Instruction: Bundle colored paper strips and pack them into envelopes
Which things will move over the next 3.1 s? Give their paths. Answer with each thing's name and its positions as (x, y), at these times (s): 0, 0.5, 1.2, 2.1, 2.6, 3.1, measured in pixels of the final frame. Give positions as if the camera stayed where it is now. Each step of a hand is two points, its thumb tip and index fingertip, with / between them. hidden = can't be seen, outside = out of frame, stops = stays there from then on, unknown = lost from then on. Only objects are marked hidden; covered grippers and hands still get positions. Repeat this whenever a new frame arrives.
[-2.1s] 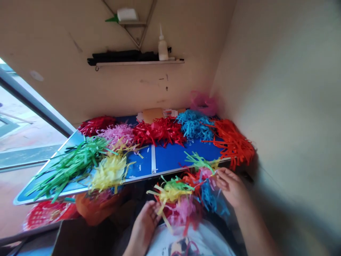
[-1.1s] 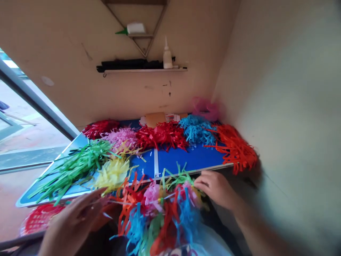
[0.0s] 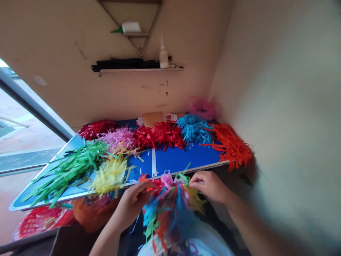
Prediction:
multicolored paper strip bundle with string: (169, 203) (175, 197) (180, 200) (172, 206) (172, 207) (174, 188)
left hand: (153, 191)/(158, 189) (164, 178)/(167, 176) (171, 182)/(173, 182) (163, 191)/(166, 193) (164, 185)/(166, 187) (161, 166)/(160, 171)
right hand: (191, 186)/(190, 188) (189, 177)/(189, 177) (190, 177)/(189, 177) (184, 182)/(182, 183) (178, 184)/(175, 180) (188, 161)/(190, 163)

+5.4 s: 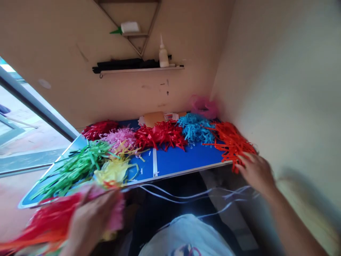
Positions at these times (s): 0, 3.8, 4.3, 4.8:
multicolored paper strip bundle with string: hidden (130, 177) (155, 179) (174, 180)
right hand: (227, 167)/(227, 168) (195, 175)/(197, 182) (180, 195)/(179, 205) (173, 188)/(168, 176)

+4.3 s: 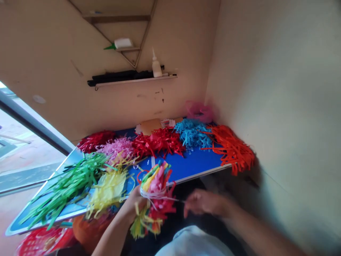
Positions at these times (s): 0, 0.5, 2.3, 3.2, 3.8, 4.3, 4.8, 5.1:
multicolored paper strip bundle with string: (155, 191) (174, 190) (176, 167) stops
white envelope printed with tassels: (166, 123) (166, 123) (163, 121) (140, 225) (149, 221) (171, 223) (176, 215) (174, 216)
right hand: (181, 206)/(181, 217) (175, 200)/(169, 187) (199, 131)/(201, 136) (174, 203)/(175, 183) (162, 187)/(159, 184) (179, 181)/(174, 185) (184, 174)/(172, 183) (187, 184)/(175, 187)

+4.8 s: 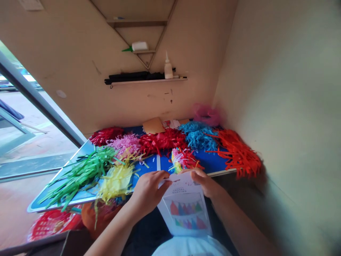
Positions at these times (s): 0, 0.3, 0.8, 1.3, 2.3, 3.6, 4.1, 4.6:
white envelope printed with tassels: (185, 205) (183, 204) (175, 203) (178, 211) (177, 230) (186, 242) (186, 237) (193, 216)
left hand: (170, 180)/(169, 182) (166, 181)/(165, 183) (168, 180)/(164, 186) (174, 235)/(177, 227) (160, 225)/(158, 233) (177, 228)/(171, 232) (171, 218)/(172, 224) (183, 233)/(184, 209)
right hand: (191, 171)/(179, 179) (193, 181)/(180, 183) (175, 192)/(169, 188) (196, 223)/(182, 183) unknown

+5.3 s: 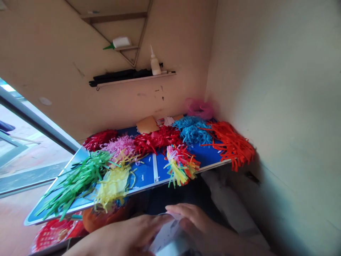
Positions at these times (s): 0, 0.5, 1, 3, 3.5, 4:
white envelope printed with tassels: (169, 238) (160, 237) (159, 237) (159, 224) (137, 219) (150, 196)
left hand: outside/(177, 232) outside/(165, 227) (148, 239)/(167, 216) (137, 235)/(133, 232) unknown
right hand: (186, 226)/(167, 207) (171, 238)/(168, 223) (168, 229)/(170, 220) unknown

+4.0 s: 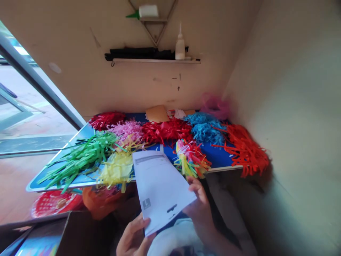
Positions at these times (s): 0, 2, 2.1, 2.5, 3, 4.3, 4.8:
white envelope printed with tassels: (160, 188) (166, 223) (170, 241) (189, 201) (185, 202) (183, 204) (186, 203)
left hand: (152, 228)/(146, 222) (148, 223)/(150, 227) (160, 227)/(157, 236) (171, 200)/(174, 186) (168, 187)/(174, 185) (156, 184)/(156, 182) (159, 184)/(148, 181)

